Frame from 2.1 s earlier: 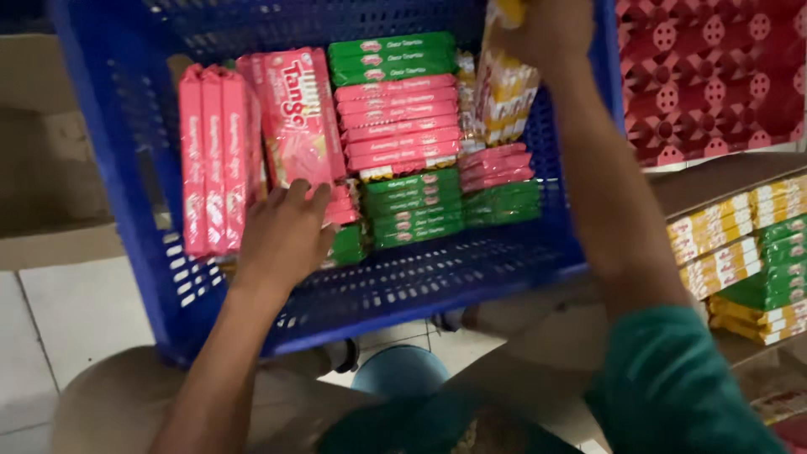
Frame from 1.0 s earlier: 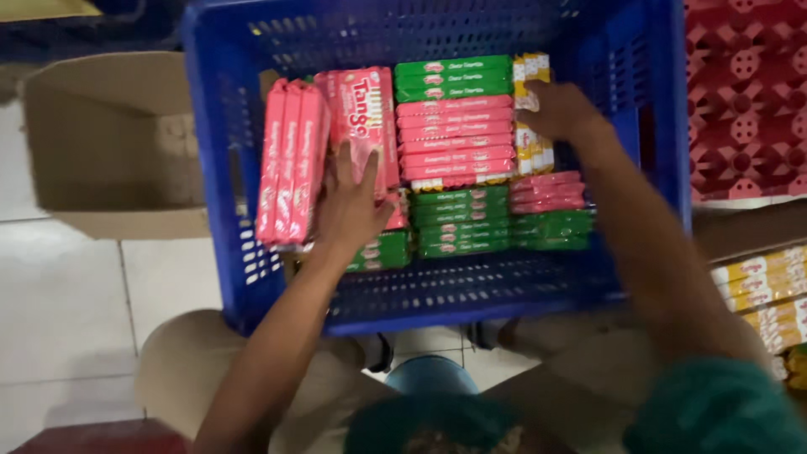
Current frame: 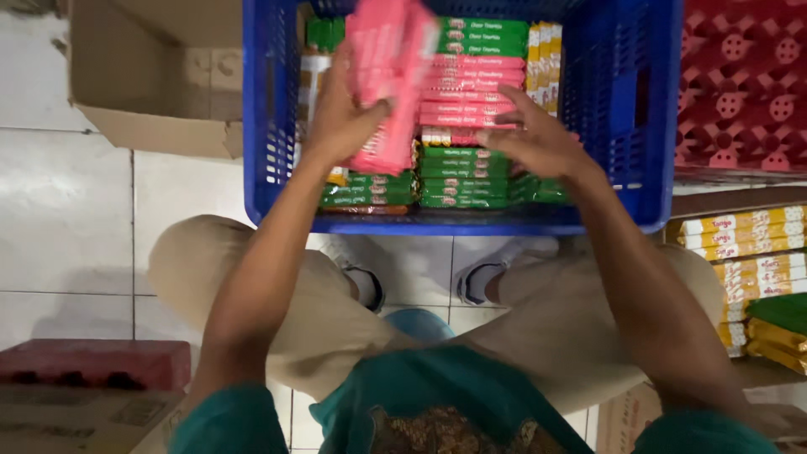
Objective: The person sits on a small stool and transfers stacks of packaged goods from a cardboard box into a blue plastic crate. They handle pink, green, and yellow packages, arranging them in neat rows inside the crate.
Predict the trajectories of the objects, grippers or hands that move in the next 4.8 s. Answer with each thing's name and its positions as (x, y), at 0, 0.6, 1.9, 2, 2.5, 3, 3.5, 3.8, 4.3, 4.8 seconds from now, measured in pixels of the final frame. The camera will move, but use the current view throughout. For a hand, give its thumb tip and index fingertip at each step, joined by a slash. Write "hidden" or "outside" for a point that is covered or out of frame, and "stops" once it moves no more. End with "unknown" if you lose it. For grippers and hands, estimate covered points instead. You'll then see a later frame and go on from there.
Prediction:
pink wafer pack stack: (388, 82) (482, 122) (467, 144) stops
pink Tango wafer pack stack: (387, 75) (387, 75) (387, 75) (387, 75) (396, 82) (485, 103) (463, 183) (460, 187) (456, 184) (468, 183)
yellow and white wafer pack stack: (309, 107) (309, 107) (309, 107) (309, 107) (309, 107) (309, 107) (309, 107) (309, 107) (309, 107) (333, 110)
left hand: (390, 106)/(353, 36) (404, 103)/(382, 62) (416, 116)/(380, 62) (410, 122)/(379, 63) (428, 136)/(383, 72) (494, 169)/(467, 90) (370, 124)/(342, 75) (363, 118)/(332, 66) (359, 121)/(328, 71) (357, 118)/(312, 53)
right hand: (479, 135)/(497, 84) (479, 161)/(498, 85) (482, 194)/(475, 155) (488, 187)/(488, 147) (514, 154)/(522, 118) (477, 95)/(487, 75) (482, 207)/(455, 155) (471, 206)/(437, 175) (463, 206)/(432, 184) (478, 147)/(475, 112)

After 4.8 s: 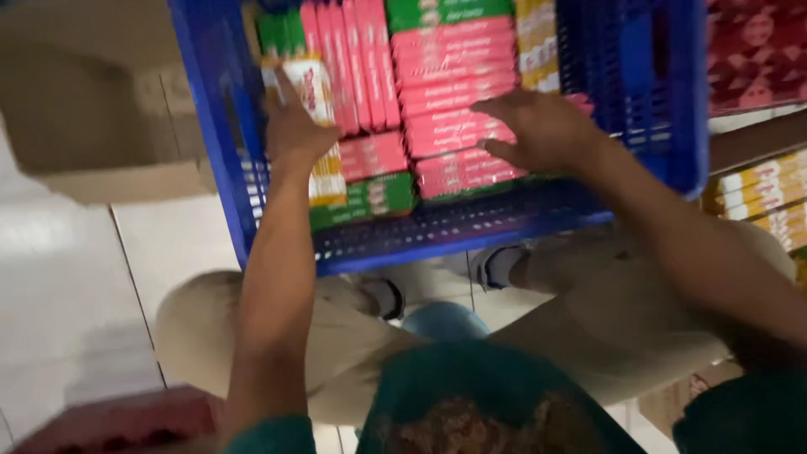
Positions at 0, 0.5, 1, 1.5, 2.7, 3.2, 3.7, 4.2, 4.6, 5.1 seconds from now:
yellow and white wafer pack stack: (311, 126) (452, 82) outside outside (583, 32) stops
yellow and white wafer pack stack: (779, 227) (779, 227) (779, 227) (779, 227) (779, 227) (779, 227) (764, 236) (755, 230) outside (652, 119)
left hand: (340, 130)/(274, 67) (458, 80)/(381, 28) (458, 146)/(461, 93) (456, 148)/(455, 101) (545, 218)/(560, 190) (567, 280)/(601, 244) (570, 267)/(603, 235) (583, 268)/(613, 232) (596, 281)/(616, 237) (639, 109)/(666, 92)
right hand: (484, 146)/(474, 105) (447, 130)/(488, 12) (562, 28)/outside (570, 20)/outside (549, 109)/(555, 83) (796, 245)/outside (788, 210)/outside (758, 212)/outside outside (706, 143)/(779, 18)

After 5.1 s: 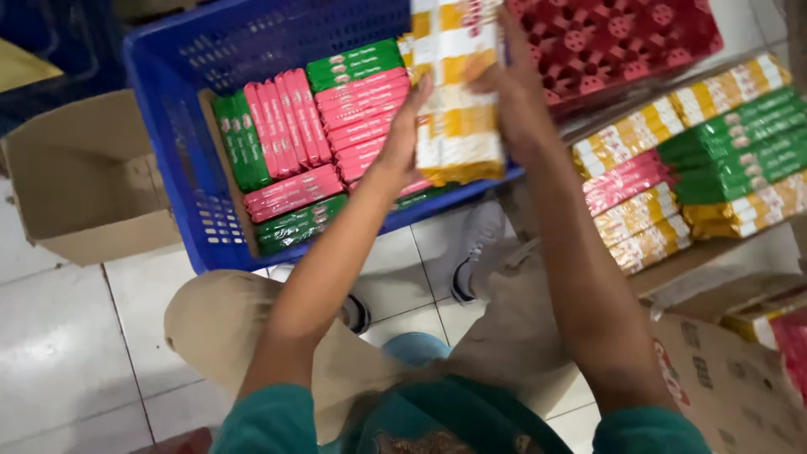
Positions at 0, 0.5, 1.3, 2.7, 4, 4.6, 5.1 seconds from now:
yellow and white wafer pack stack: (456, 88) (308, 120) (302, 218) hidden (283, 218) stops
yellow and white wafer pack stack: (627, 139) (627, 139) hidden (603, 135) (577, 73) (303, 103) (291, 178)
left hand: (431, 78)/(461, 69) (308, 141)/(283, 95) (275, 245)/(299, 203) (468, 210)/(503, 166) (453, 155)/(464, 148) (293, 124)/(267, 74) (279, 204)/(275, 164)
right hand: (477, 90)/(494, 9) (427, 85)/(430, 35) (421, 102)/(412, 69) (606, 108)/(649, 91) (622, 61)/(666, 8) (360, 69)/(365, 20) (400, 88)/(410, 58)

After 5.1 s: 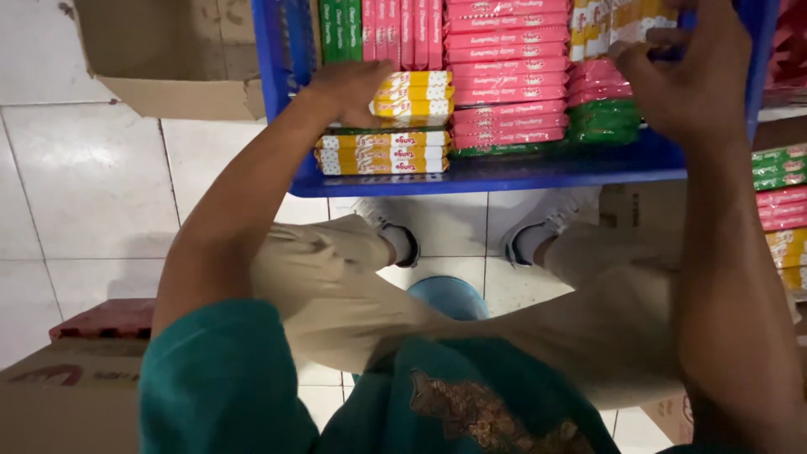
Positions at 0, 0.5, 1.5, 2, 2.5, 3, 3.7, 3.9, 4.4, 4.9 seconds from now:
yellow and white wafer pack stack: (397, 98) (387, 105) (371, 99) stops
left hand: (383, 134)/(388, 79) (425, 127)/(425, 71) (652, 207)/(730, 162) (682, 212)/(758, 171) (685, 213)/(770, 171) (684, 207)/(770, 165) (674, 206)/(755, 165) (693, 211)/(742, 172) outside outside
right hand: (621, 42)/(665, 1) (652, 47)/(696, 0) outside outside outside outside outside outside outside (618, 56)/outside

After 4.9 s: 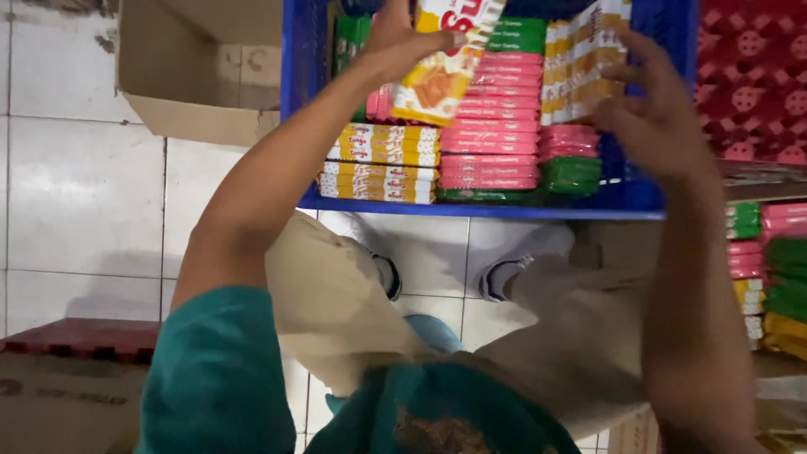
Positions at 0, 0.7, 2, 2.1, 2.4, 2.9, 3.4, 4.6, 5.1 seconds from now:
yellow and white wafer pack stack: (448, 53) (389, 104) stops
green wafer pack stack: outside outside outside outside outside outside outside outside (570, 59)
left hand: (460, 39)/outside (394, 128)/(398, 81) (561, 210)/(597, 191) (608, 228)/(650, 208) (647, 250)/(688, 220) (641, 253)/(678, 220) (644, 251)/(681, 214) (685, 222)/(698, 207) (570, 55)/(572, 9)
right hand: (593, 107)/(613, 33) (594, 111)/(609, 70) (763, 200)/(759, 199) (789, 229)/(784, 237) outside/(798, 261) outside/(802, 260) outside/(800, 260) outside (671, 80)/(738, 10)

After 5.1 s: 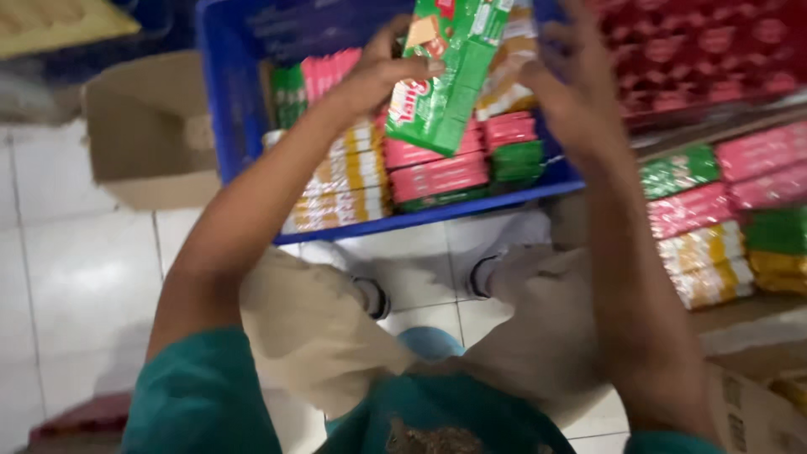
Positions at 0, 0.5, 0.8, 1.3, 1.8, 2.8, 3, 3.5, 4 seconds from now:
green wafer pack stack: (448, 69) (314, 101) (313, 104) (307, 107) (321, 100) stops
green wafer pack stack: (775, 230) (775, 230) (775, 230) (775, 230) (775, 230) outside outside (785, 211) (781, 122)
left hand: (438, 68)/(434, 28) (301, 128)/(307, 81) (302, 134)/(312, 81) (348, 110)/(326, 66) (361, 121)/(354, 80) (594, 227)/(631, 191) (602, 228)/(638, 190) (600, 230)/(635, 191) (620, 212)/(642, 169)
right hand: (521, 69)/outside (473, 73)/(487, 26) (475, 73)/(484, 27) (492, 83)/(491, 35) (556, 101)/(565, 60) (786, 193)/outside (776, 184)/outside (773, 189)/outside outside

